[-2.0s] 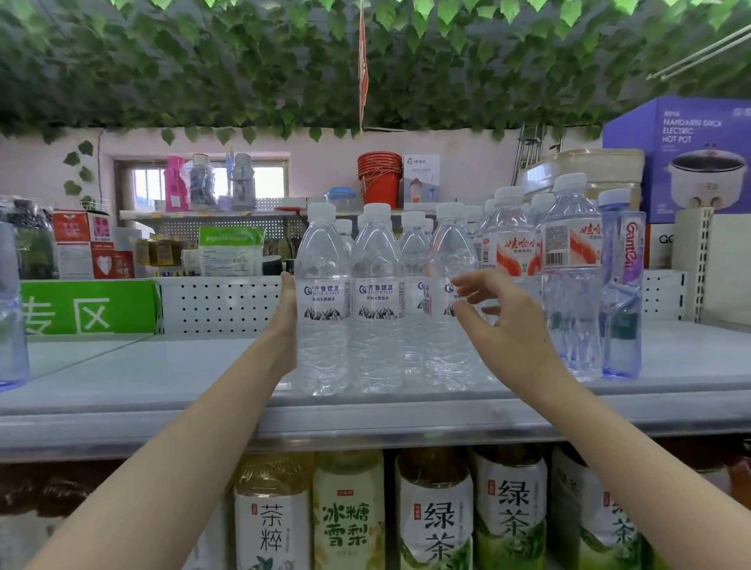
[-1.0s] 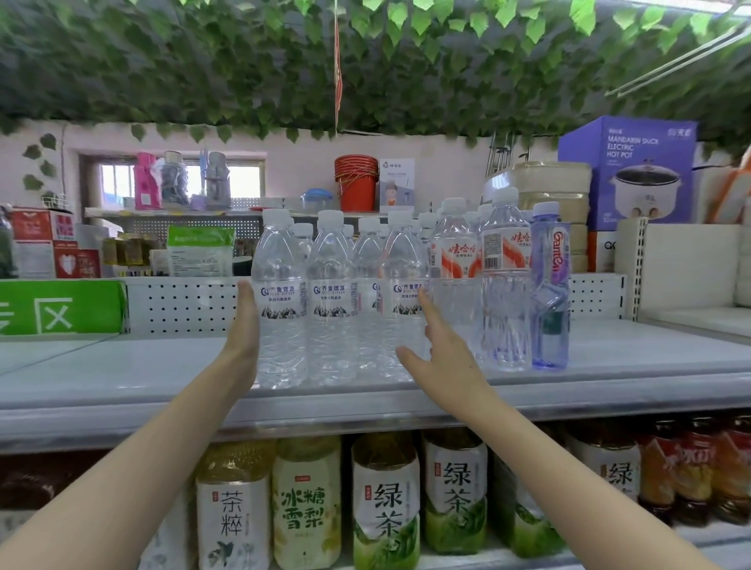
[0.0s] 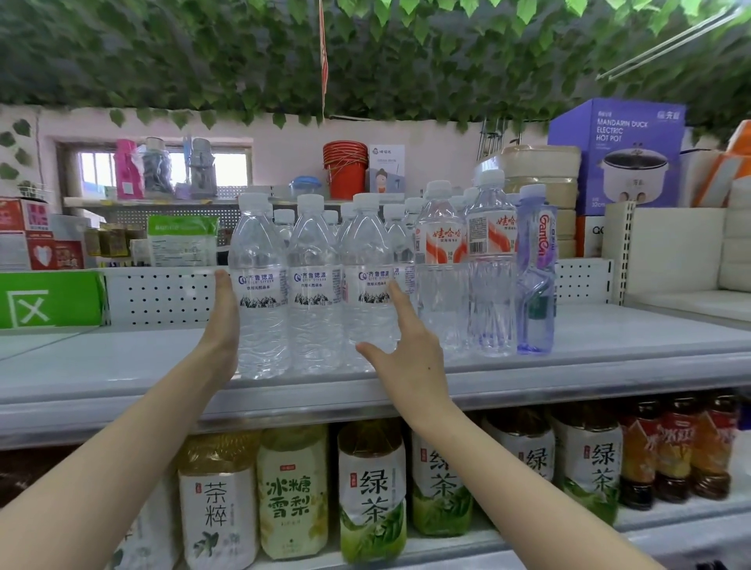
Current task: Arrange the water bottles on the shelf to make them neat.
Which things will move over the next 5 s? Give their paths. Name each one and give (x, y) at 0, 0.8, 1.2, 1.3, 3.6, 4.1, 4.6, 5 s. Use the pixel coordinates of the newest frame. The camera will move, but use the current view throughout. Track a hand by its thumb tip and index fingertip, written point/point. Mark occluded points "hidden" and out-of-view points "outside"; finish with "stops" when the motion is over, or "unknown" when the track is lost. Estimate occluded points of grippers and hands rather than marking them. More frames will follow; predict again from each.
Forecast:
right hand: (357, 342)/(390, 275) (361, 341)/(393, 284) (352, 340)/(388, 287) (372, 333)/(396, 294) (471, 327)/(506, 276) (491, 302)/(528, 258) (472, 310)/(494, 259) (448, 313)/(465, 261)

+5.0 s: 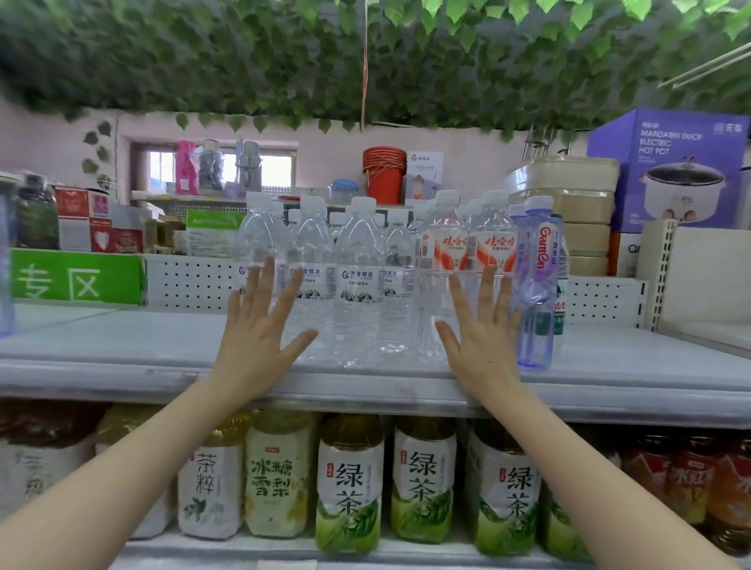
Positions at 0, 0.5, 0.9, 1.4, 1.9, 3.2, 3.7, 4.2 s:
left hand: (314, 328)/(295, 267) (360, 337)/(354, 276) (377, 345)/(378, 287) (359, 313)/(341, 257) (302, 293)/(253, 236) unknown
right hand: (438, 319)/(458, 269) (437, 318)/(464, 266) (435, 322)/(461, 265) (488, 314)/(539, 259) (511, 302)/(555, 261) (562, 264)/(549, 271) unknown

